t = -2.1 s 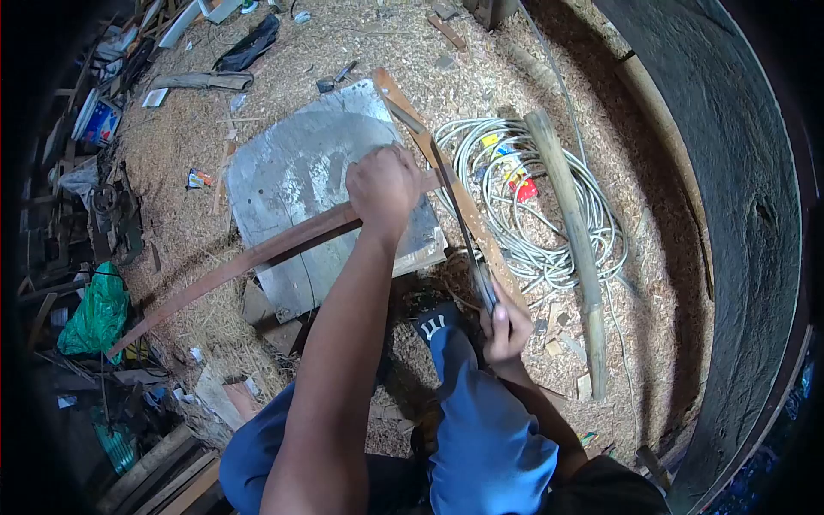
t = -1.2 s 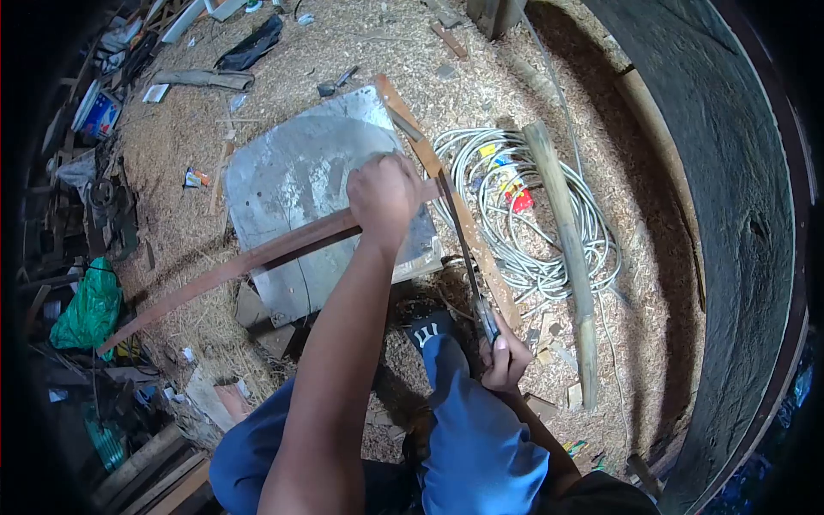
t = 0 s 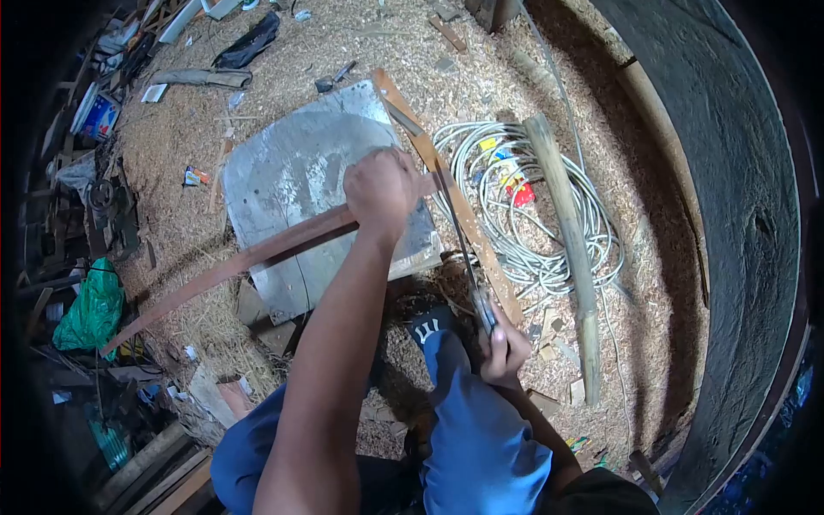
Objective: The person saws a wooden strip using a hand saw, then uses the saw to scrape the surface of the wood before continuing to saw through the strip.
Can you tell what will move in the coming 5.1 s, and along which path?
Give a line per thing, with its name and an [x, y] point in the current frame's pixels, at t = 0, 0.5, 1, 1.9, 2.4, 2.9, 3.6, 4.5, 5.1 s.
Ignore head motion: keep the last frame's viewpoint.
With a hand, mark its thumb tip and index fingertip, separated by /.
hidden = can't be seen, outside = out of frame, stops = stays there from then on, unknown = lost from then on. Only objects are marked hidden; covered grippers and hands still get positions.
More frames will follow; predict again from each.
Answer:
hand saw: [467, 261] [461, 232] [463, 243] [468, 265] [467, 251] [462, 231] [463, 241] [458, 230] [472, 270]
right hand: [499, 324]/[493, 293] [495, 291]/[487, 264] [496, 304]/[490, 274] [498, 317]/[493, 288] [499, 310]/[491, 282] [495, 287]/[487, 261] [498, 303]/[490, 274] [493, 294]/[485, 267] [503, 323]/[493, 293]

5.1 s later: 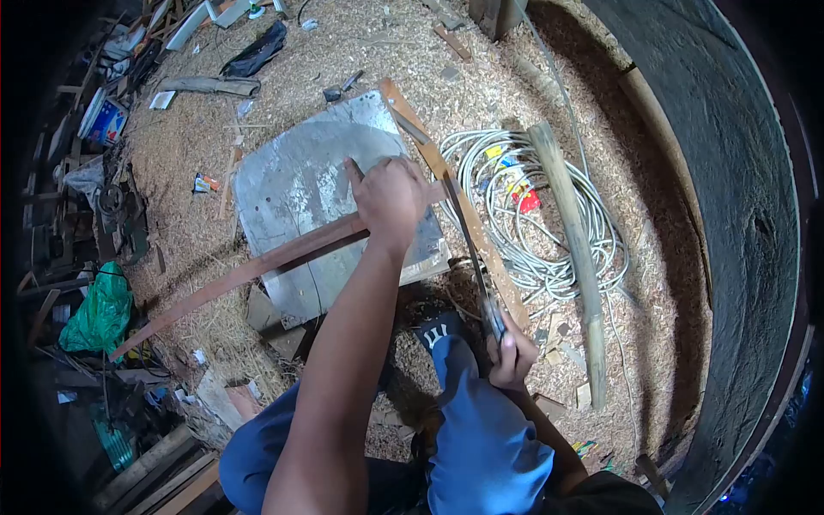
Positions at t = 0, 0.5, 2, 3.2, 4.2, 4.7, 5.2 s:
hand saw: [479, 276] [469, 241] [479, 273] [475, 263] [469, 246] [480, 276] [473, 251]
right hand: [509, 327]/[500, 298] [504, 300]/[497, 273] [509, 326]/[500, 297] [509, 322]/[500, 293] [502, 304]/[496, 277] [506, 332]/[502, 304] [508, 310]/[498, 285]

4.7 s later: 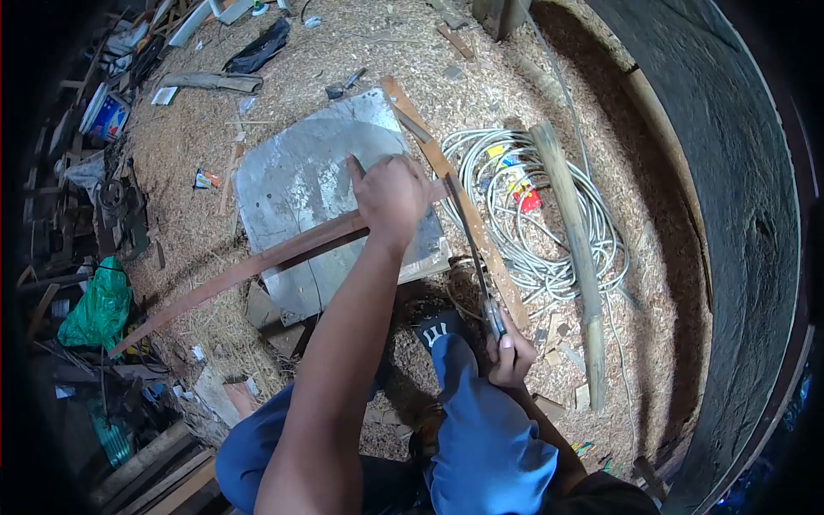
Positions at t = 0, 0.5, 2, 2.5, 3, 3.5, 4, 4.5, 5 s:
hand saw: [480, 274] [474, 250] [480, 271] [471, 247] [470, 240] [476, 263] [480, 272] [470, 242] [469, 237]
right hand: [506, 331]/[502, 303] [508, 309]/[499, 284] [513, 328]/[503, 299] [504, 301]/[496, 275] [503, 296]/[494, 268] [504, 321]/[497, 293] [510, 328]/[500, 300] [503, 298]/[494, 272] [503, 293]/[492, 265]

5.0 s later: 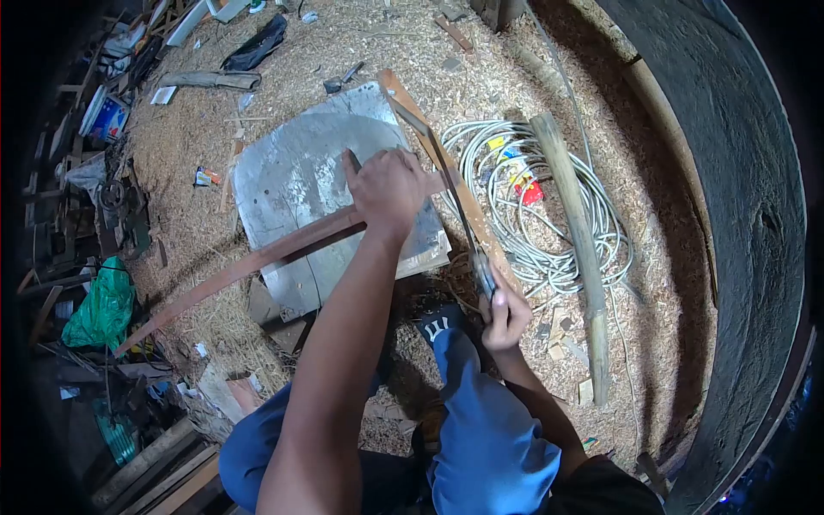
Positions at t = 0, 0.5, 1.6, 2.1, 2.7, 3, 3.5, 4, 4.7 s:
hand saw: [467, 230] [478, 259] [476, 217] [477, 244] [472, 243] [479, 262] [469, 233] [472, 241] [467, 229]
right hand: [503, 288]/[492, 259] [509, 318]/[499, 290] [511, 282]/[505, 252] [513, 310]/[505, 282] [505, 302]/[497, 276] [514, 322]/[503, 294] [502, 292]/[495, 266] [508, 300]/[499, 275] [502, 283]/[494, 256]

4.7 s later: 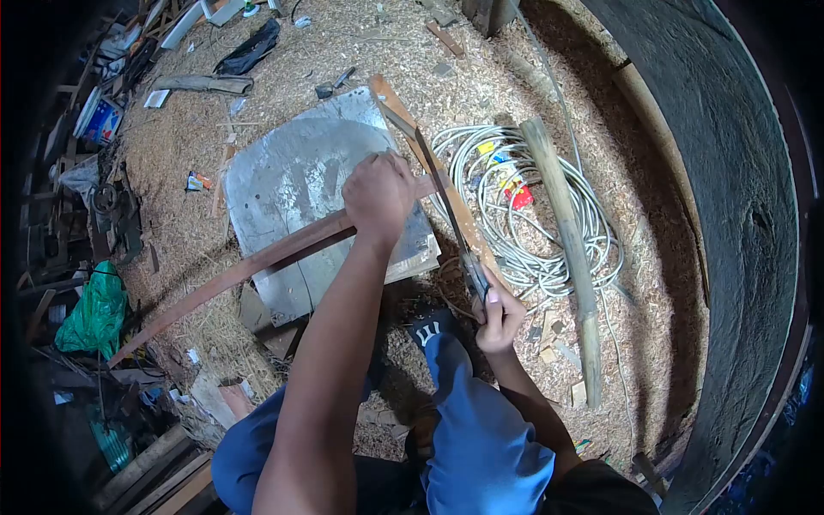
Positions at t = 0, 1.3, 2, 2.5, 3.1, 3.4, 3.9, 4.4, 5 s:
hand saw: [457, 233] [464, 251] [459, 238] [468, 264] [459, 236] [468, 260] [461, 234] [462, 242] [468, 258]
right hand: [492, 287]/[484, 260] [499, 312]/[492, 285] [492, 294]/[484, 267] [501, 321]/[492, 294] [494, 296]/[485, 270] [504, 317]/[494, 292] [496, 291]/[485, 266] [498, 303]/[487, 277] [499, 314]/[493, 286]

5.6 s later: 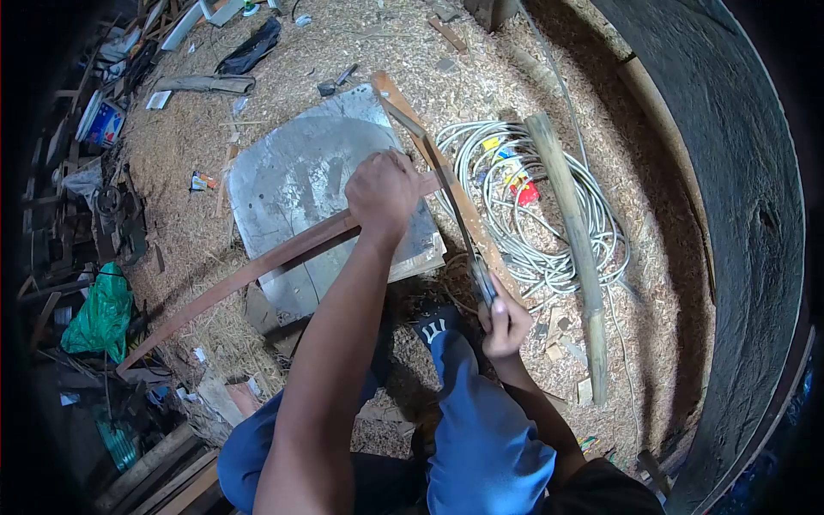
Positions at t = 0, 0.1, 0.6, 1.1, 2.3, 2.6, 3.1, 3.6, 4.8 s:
hand saw: [465, 237] [474, 264] [476, 259] [467, 238] [466, 236] [475, 261] [465, 240] [468, 236] [472, 246]
right hand: [500, 298]/[492, 271] [507, 318]/[497, 290] [510, 319]/[501, 293] [503, 296]/[495, 271] [501, 292]/[491, 266] [508, 317]/[498, 291] [498, 297]/[491, 271] [503, 293]/[494, 266] [505, 301]/[497, 273]

